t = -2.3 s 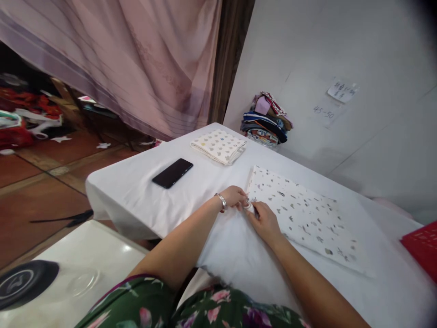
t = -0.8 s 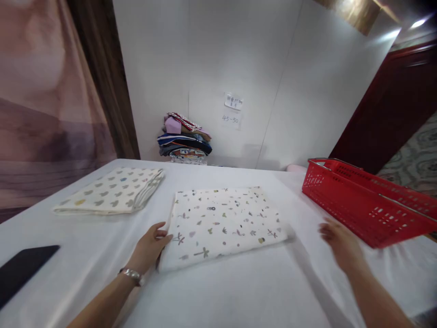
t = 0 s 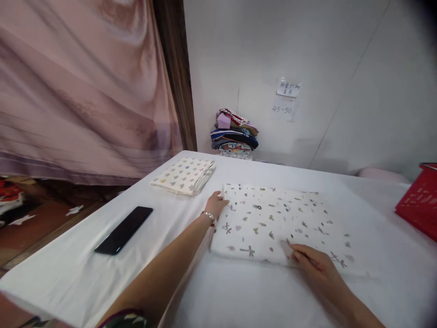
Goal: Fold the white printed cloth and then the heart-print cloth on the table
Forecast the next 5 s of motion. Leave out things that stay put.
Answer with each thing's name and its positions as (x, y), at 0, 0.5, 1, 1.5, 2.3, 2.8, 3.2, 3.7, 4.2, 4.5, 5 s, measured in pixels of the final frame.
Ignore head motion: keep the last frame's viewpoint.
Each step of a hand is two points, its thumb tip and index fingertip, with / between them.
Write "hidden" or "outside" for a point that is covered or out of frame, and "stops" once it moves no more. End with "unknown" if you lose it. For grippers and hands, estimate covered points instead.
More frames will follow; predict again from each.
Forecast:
white cloth with small plant prints: (279, 223) (277, 225) (268, 220) (277, 224) (277, 223) (281, 224) (273, 222) (269, 221) (273, 220) (276, 221) (275, 231)
left hand: (228, 202)/(221, 192) (231, 190)/(223, 183) (230, 186)/(225, 180) (228, 184)/(224, 182) (222, 211)/(221, 206) (219, 232)/(218, 225) (223, 232)/(218, 220) (221, 231)/(214, 226) (222, 231)/(216, 231) (221, 231)/(218, 217) (213, 232)/(207, 216)
right hand: (296, 255)/(289, 251) (295, 254)/(288, 251) (297, 249)/(290, 253) (296, 252)/(289, 250) (329, 246)/(322, 239) (375, 259)/(373, 253) (368, 257)/(367, 252) (356, 255)/(362, 263) (358, 252)/(358, 247) (365, 257)/(362, 245) (369, 278)/(365, 259)

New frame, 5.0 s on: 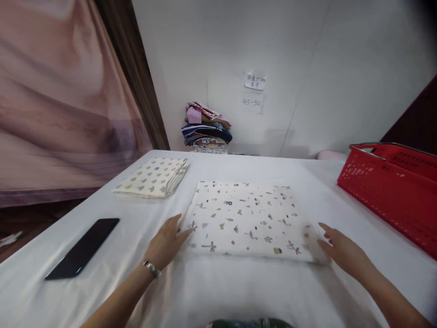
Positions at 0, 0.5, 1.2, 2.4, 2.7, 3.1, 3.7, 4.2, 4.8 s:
white cloth with small plant prints: (247, 217) (251, 219) (243, 223) (243, 224) (243, 225) (244, 223) (238, 220) (239, 219) (242, 217)
left hand: (189, 229)/(183, 215) (203, 237)/(198, 219) (215, 186)/(217, 184) (218, 183)/(216, 180) (219, 182)/(216, 185) (221, 190)/(219, 182) (218, 189)/(216, 179) (211, 199)/(209, 188) (200, 217)/(198, 203)
right hand: (316, 237)/(315, 224) (253, 197)/(253, 188) (250, 186)/(250, 186) (251, 186)/(249, 184) (249, 185)/(249, 187) (248, 191)/(248, 183) (263, 192)/(264, 183) (279, 194)/(282, 188) (300, 211)/(302, 202)

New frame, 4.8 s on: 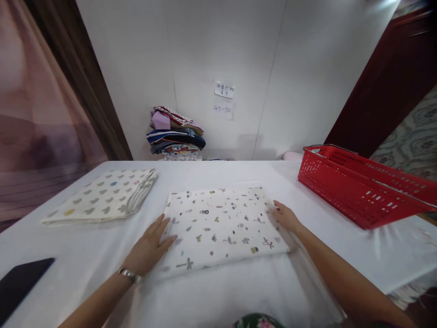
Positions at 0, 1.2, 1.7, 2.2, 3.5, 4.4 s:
white cloth with small plant prints: (220, 226) (228, 226) (233, 228) (238, 231) (223, 239) (236, 232)
left hand: (173, 235)/(169, 220) (165, 240)/(159, 242) (179, 246)/(174, 251) (186, 274)/(183, 271) (180, 273)/(184, 275) (173, 214)/(167, 213)

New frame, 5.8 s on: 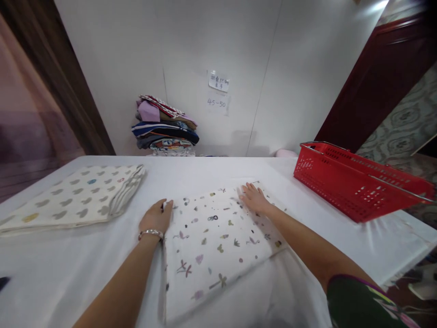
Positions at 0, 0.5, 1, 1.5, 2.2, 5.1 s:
left hand: (171, 202)/(167, 201) (167, 203)/(165, 200) (169, 204)/(166, 200) (170, 206)/(168, 203) (171, 205)/(168, 202) (185, 240)/(169, 236)
right hand: (241, 197)/(243, 188) (256, 183)/(257, 179) (258, 184)/(258, 183) (257, 182)/(258, 179) (230, 195)/(232, 186) unknown

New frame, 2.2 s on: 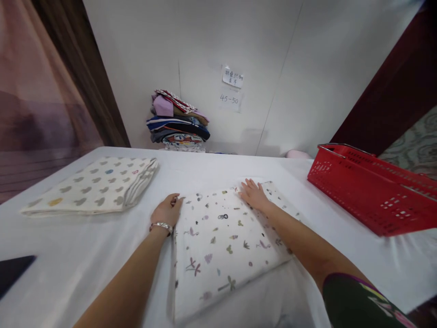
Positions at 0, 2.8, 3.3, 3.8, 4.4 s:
white cloth with small plant prints: (231, 235) (226, 236) (240, 231) (238, 230) (235, 233)
left hand: (181, 199)/(179, 196) (195, 236)/(179, 230) (192, 226)/(179, 221) unknown

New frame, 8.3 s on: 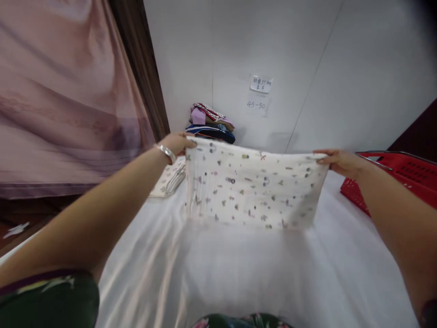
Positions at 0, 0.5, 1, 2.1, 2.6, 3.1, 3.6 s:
white cloth with small plant prints: (253, 185) (249, 192) (248, 209) (242, 207) (241, 209) (237, 212) (239, 213)
left hand: (199, 145)/(196, 138) (190, 201)/(203, 190) (186, 237)/(197, 232) (219, 223)/(217, 207) (220, 202)/(216, 190) (218, 191)/(210, 182) (218, 187)/(209, 180)
right hand: (317, 162)/(311, 153) (314, 205)/(307, 202) (317, 243)/(308, 238) (280, 227)/(280, 212) (271, 204)/(276, 194) (267, 189)/(272, 184) (273, 188)/(279, 184)

